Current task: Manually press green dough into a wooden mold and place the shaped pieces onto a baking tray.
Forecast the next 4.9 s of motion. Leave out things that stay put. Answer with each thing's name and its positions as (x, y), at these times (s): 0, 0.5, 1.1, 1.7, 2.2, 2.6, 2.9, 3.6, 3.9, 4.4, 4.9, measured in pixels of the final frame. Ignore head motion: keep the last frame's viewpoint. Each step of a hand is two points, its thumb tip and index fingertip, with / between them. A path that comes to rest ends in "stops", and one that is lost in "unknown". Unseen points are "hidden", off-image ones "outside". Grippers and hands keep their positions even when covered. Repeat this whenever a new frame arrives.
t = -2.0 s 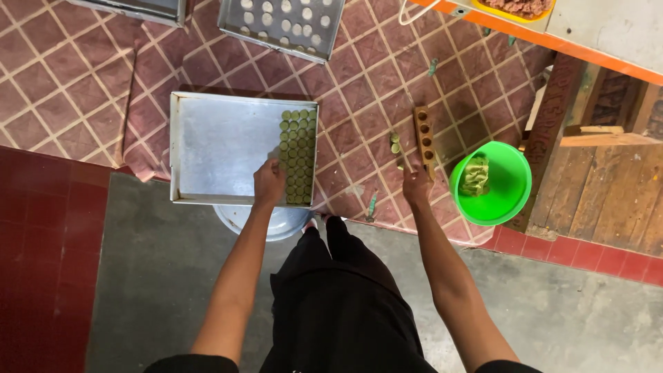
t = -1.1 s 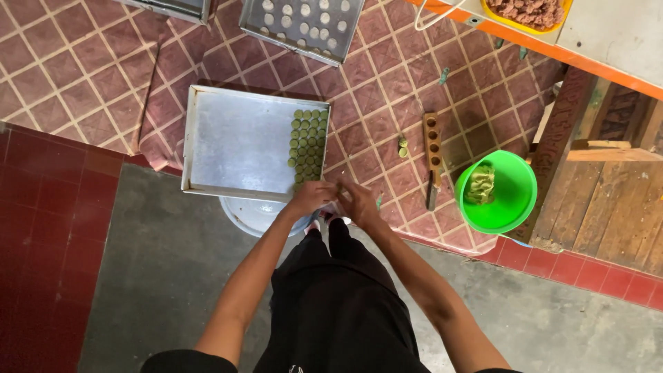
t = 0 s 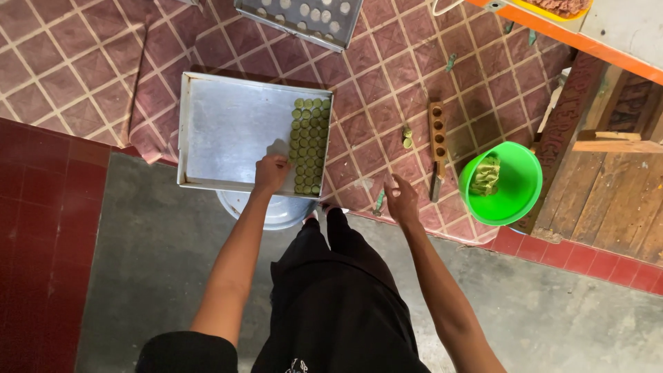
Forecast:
round green dough piece: (407, 143) (407, 143) (391, 160) (299, 198) (287, 181) stops
round green dough piece: (407, 133) (407, 133) (407, 133) (407, 133) (407, 133) (407, 133) (407, 133) (411, 140) (362, 160) (287, 191) (282, 192)
left hand: (292, 164)/(286, 160) (287, 174)/(281, 163) (308, 195)/(307, 174) (311, 197)/(305, 178) (295, 182)/(279, 176) (290, 184)/(285, 178) (288, 182)/(286, 178) (281, 194)/(277, 184) (299, 184)/(294, 178) (299, 190)/(296, 188) (289, 191)/(283, 187)
right hand: (385, 183)/(393, 173) (402, 147)/(417, 141) (381, 161)/(391, 154) (334, 198)/(337, 183) (384, 197)/(384, 194) (388, 185)/(389, 184) (388, 181)/(387, 177) (402, 137)/(412, 133) (356, 161)/(358, 153) (311, 204)/(312, 177) (361, 218)/(372, 198)

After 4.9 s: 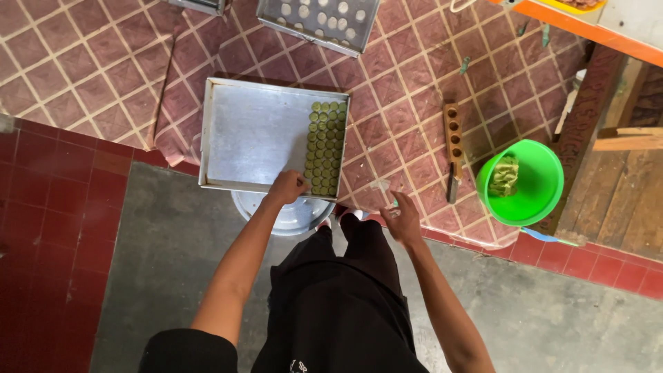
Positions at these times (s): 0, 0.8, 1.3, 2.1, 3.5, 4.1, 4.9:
wooden mold with round holes: (454, 137) (454, 137) (454, 137) (454, 137) (435, 125) (435, 126) (435, 139)
left hand: (309, 187)/(302, 183) (307, 181)/(306, 176) (302, 176)/(304, 174) (346, 212)/(346, 202) (430, 167)/(415, 166) (428, 162)/(417, 163) (415, 161)/(415, 164)
right hand: (380, 209)/(391, 189) (378, 210)/(385, 196) (390, 214)/(393, 203) (443, 217)/(444, 208) (484, 190)/(487, 177) (495, 184)/(484, 182) (488, 173)/(479, 175)

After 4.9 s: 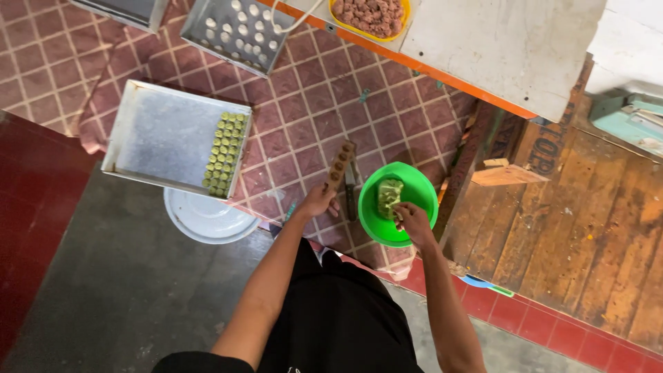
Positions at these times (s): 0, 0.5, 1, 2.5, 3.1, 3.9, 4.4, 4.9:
wooden mold with round holes: (340, 168) (337, 190) (329, 193) (336, 189) (344, 186) (344, 184) (346, 189) (355, 192)
small lump of green dough: (398, 216) (367, 205) (351, 215) (322, 206) (332, 204) (332, 203) (330, 210) (340, 212)
left hand: (334, 190)/(337, 193) (324, 221)/(324, 220) (314, 225)/(316, 225) (316, 227)/(317, 230) (323, 229)/(323, 219) (321, 229)/(321, 216) (322, 232)/(323, 218) (334, 239)/(335, 229)
right hand: (397, 206)/(392, 209) (363, 193)/(365, 213) (340, 214)/(345, 202) (320, 212)/(318, 204) (333, 202)/(332, 196) (328, 205)/(332, 191) (334, 204)/(333, 194) (340, 216)/(342, 202)

